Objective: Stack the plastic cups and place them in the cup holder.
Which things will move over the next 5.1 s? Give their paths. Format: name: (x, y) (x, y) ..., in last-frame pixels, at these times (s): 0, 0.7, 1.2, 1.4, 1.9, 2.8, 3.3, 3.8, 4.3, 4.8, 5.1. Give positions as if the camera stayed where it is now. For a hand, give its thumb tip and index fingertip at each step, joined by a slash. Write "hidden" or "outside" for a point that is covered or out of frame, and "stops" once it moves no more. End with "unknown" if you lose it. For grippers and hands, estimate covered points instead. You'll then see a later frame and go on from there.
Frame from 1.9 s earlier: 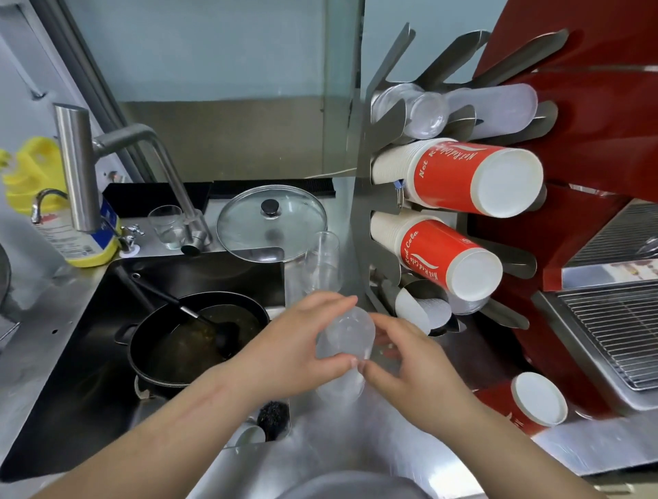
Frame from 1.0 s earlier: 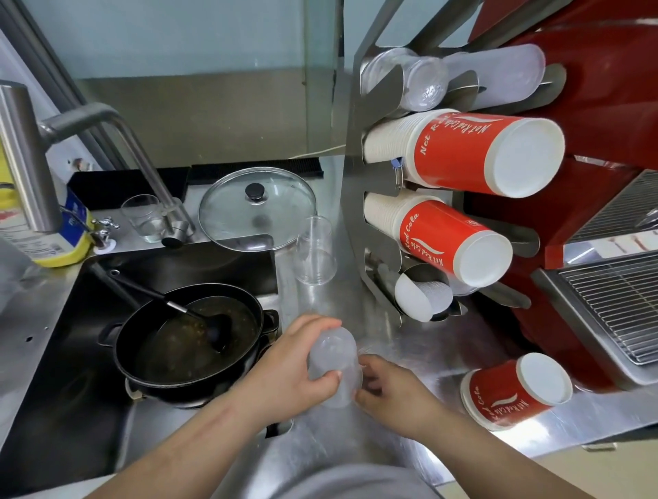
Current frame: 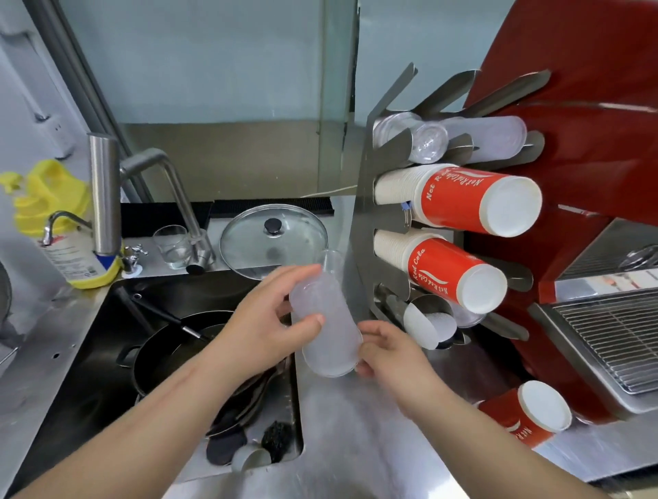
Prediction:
frosted plastic cup: (325, 324) (474, 39) (570, 82) (538, 101) (503, 131) (513, 123) (482, 139) (475, 142) (473, 144) (491, 136) (494, 137)
left hand: (319, 317)/(324, 263) outside outside outside (575, 112)/(624, 38) (565, 114)/(621, 34) (524, 134)/(539, 89) (504, 133)/(514, 115) (498, 144)/(497, 119) (521, 168)/(515, 161) (593, 194)/(586, 188)
right hand: (361, 351)/(351, 334) (522, 94)/(505, 45) (624, 103)/(620, 64) (592, 123)/(591, 83) (539, 142)/(552, 100) (535, 125)/(582, 85) (514, 146)/(543, 102) (510, 144)/(524, 113) (521, 161)/(532, 124) (557, 159)/(559, 155) (612, 204)/(593, 192)

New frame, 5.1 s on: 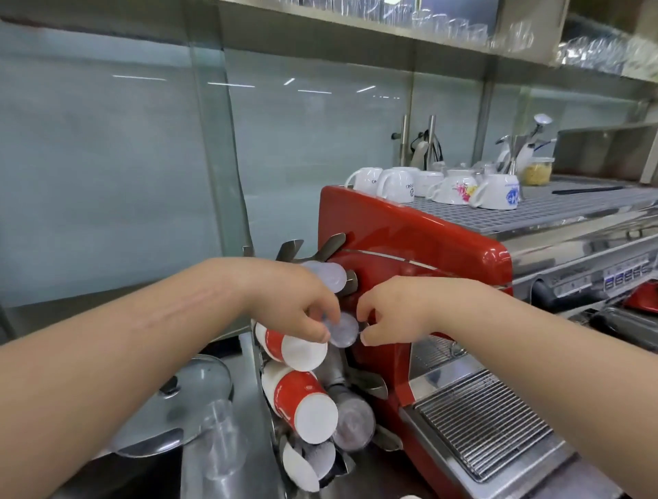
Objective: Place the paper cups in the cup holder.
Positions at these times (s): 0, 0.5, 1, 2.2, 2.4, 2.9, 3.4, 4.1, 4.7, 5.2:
red paper cup: hidden outside outside outside outside (356, 445) (339, 427) (317, 429) (305, 413) (305, 407)
left hand: (332, 334)/(342, 325) (409, 492)/(420, 474) outside outside outside/(359, 496) outside/(326, 422) (322, 474)/(310, 384) (306, 456)/(304, 385) (300, 443)/(300, 384) (299, 436)/(299, 381)
right hand: (358, 334)/(362, 321) (415, 472)/(406, 453) outside/(407, 498) outside/(397, 492) outside/(375, 448) (363, 457)/(363, 377) (350, 470)/(359, 382) (316, 477)/(331, 404) (311, 446)/(309, 384) (307, 440)/(309, 378)

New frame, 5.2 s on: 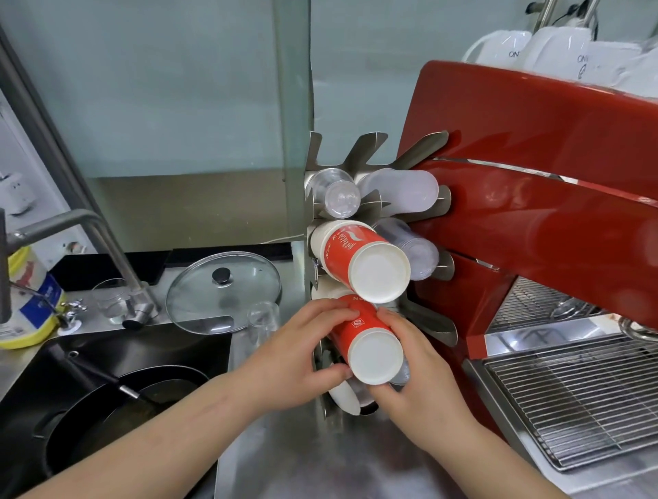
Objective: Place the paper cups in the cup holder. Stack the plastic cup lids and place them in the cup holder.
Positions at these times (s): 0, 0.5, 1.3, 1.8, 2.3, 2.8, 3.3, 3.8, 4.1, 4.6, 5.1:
clear plastic cup: (263, 321) (263, 321) (263, 321) (263, 321) (259, 332) (259, 335) (230, 320) (242, 282) (382, 208) (502, 229) (457, 251)
left hand: (351, 366)/(359, 308) (341, 359)/(357, 305) (270, 495)/(287, 455) (224, 342)/(228, 323) (246, 332)/(249, 311) (248, 333)/(256, 310) (223, 324)/(231, 287) (221, 308)/(250, 237) (371, 248)/(405, 143) (500, 236)/(546, 192) (464, 238)/(489, 221)
right hand: (360, 372)/(373, 307) (360, 365)/(361, 324) (326, 480)/(342, 465) (240, 336)/(250, 318) (253, 315)/(267, 292) (253, 330)/(265, 309) (219, 323)/(230, 296) (232, 321)/(251, 226) (374, 267)/(441, 151) (522, 273)/(585, 180) (465, 280)/(502, 209)

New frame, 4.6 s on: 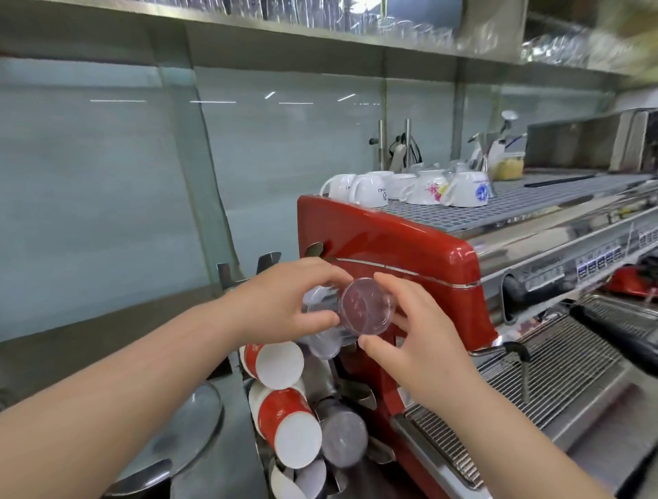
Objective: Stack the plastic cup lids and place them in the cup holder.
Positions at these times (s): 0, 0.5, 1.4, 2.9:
clear plastic cup: (350, 309) (339, 326) (324, 323) (319, 330)
left hand: (339, 316)/(357, 283) (332, 320)/(347, 303) (317, 320)/(328, 303) (320, 333)/(318, 334)
right hand: (361, 336)/(371, 273) (346, 349)/(353, 293) (326, 345)/(333, 297) (319, 350)/(323, 326)

